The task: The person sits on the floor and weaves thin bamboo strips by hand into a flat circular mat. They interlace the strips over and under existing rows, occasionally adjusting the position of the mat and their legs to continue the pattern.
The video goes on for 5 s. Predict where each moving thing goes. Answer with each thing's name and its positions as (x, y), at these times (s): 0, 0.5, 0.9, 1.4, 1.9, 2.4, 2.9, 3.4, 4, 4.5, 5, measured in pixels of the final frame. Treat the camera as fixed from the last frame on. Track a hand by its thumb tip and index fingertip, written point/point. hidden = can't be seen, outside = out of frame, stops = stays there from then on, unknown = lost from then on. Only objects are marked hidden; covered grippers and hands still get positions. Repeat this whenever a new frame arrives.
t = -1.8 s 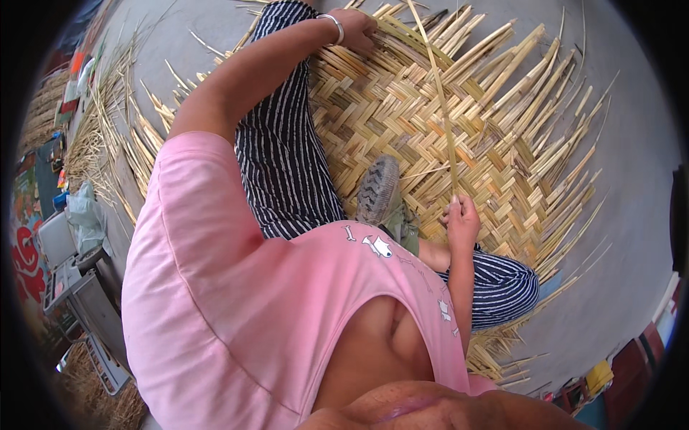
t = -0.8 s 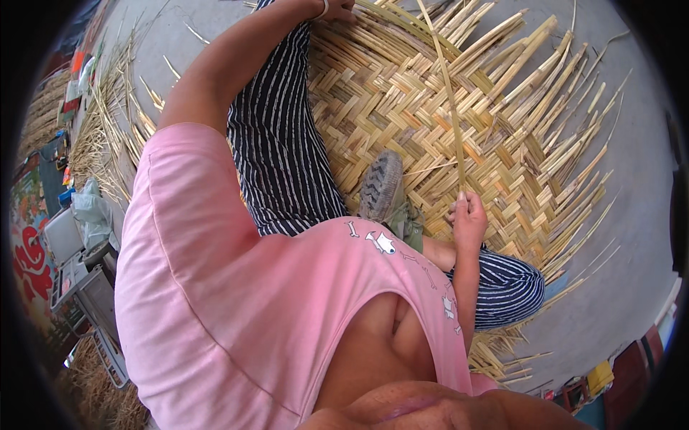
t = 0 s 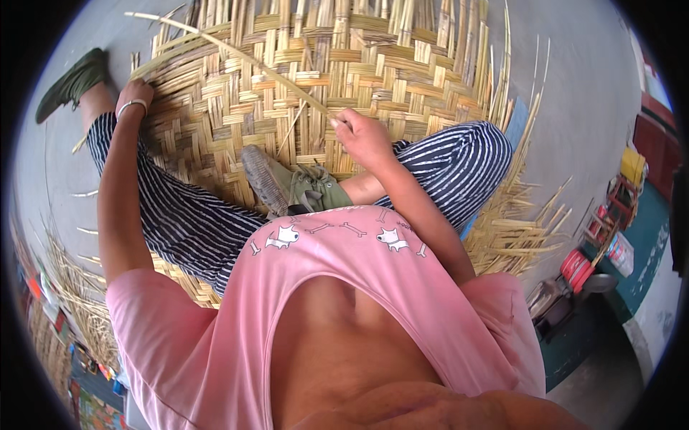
pair of long thin bamboo strips: (256, 63) (264, 65) (269, 63) (260, 61) (275, 69) (253, 58) (244, 68) (254, 55) (387, 57) (388, 60) (352, 78)
left hand: (145, 84)/(143, 84) (148, 88)/(146, 89) (153, 85)/(149, 86) (148, 84)/(144, 85) (149, 83)/(144, 85) (143, 87)/(143, 91) (140, 100)/(138, 103) (186, 86)/(185, 86) (379, 187)/(377, 180) (375, 188)/(394, 174) (352, 114)/(347, 104)
right hand: (333, 123)/(337, 125) (335, 122)/(339, 125) (341, 121)/(342, 123) (334, 117)/(336, 118) (337, 119)/(340, 119) (329, 118)/(333, 118) (321, 121)/(327, 120) (325, 116)/(328, 116) (376, 121)/(366, 119) (381, 108)/(375, 105) (366, 132)/(356, 128)

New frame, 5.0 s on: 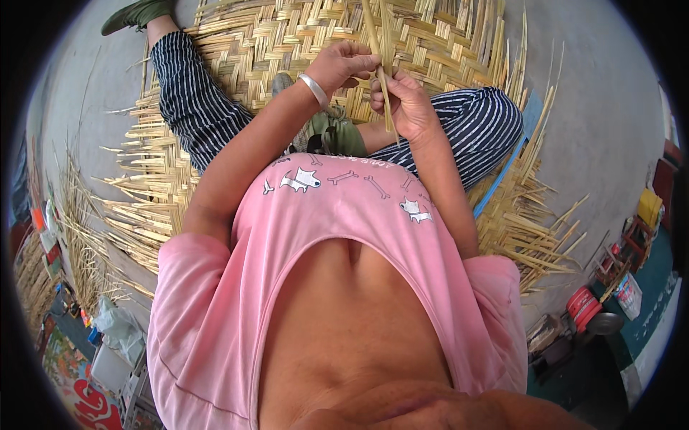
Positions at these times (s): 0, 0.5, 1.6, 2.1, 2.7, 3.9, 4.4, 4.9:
pair of long thin bamboo strips: (380, 30) (369, 30) (292, 2) outside outside outside outside outside
left hand: (376, 57)/(374, 56) (372, 59)/(366, 53) (325, 15)/(330, 20) outside outside outside outside outside
right hand: (386, 74)/(378, 70) (373, 82)/(368, 79) (372, 71)/(364, 68) outside outside (427, 8)/(427, 10) (433, 4)/(425, 2) outside

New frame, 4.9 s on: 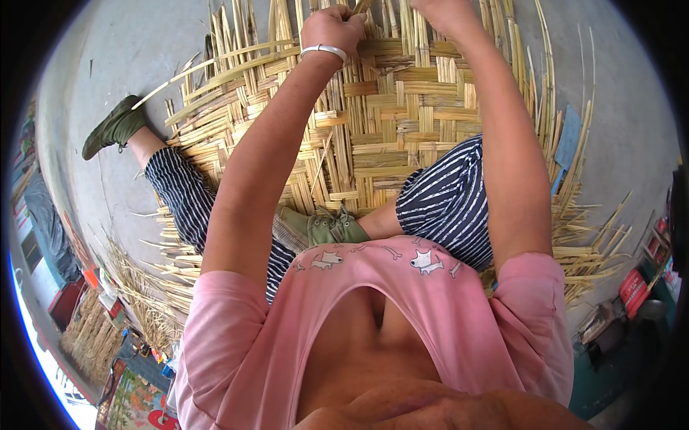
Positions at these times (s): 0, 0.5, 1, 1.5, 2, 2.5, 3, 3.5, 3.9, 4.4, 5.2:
pair of long thin bamboo strips: (295, 46) (299, 47) (299, 45) (299, 46) (300, 43) (285, 51) (289, 48) (292, 46) (291, 44) (228, 60) (261, 46)
left hand: (365, 19)/(356, 23) (360, 15)/(350, 21) (365, 17)/(354, 20) (374, 26)/(368, 25) (368, 44)/(361, 23) (358, 51)/(344, 24) (359, 48)/(352, 24) (360, 51)/(358, 30) (405, 41)/(405, 20) (428, 36)/(426, 30) (439, 38)/(436, 31)
right hand: outside (402, 13)/(412, 7) (396, 15)/(395, 9) (419, 10)/(417, 2) (441, 24)/(440, 15) (431, 20)/(444, 18) (429, 29)/(441, 33) (450, 32)/(456, 34) (456, 7)/(469, 8) (446, 4)/(449, 4) (444, 7)/(445, 3)

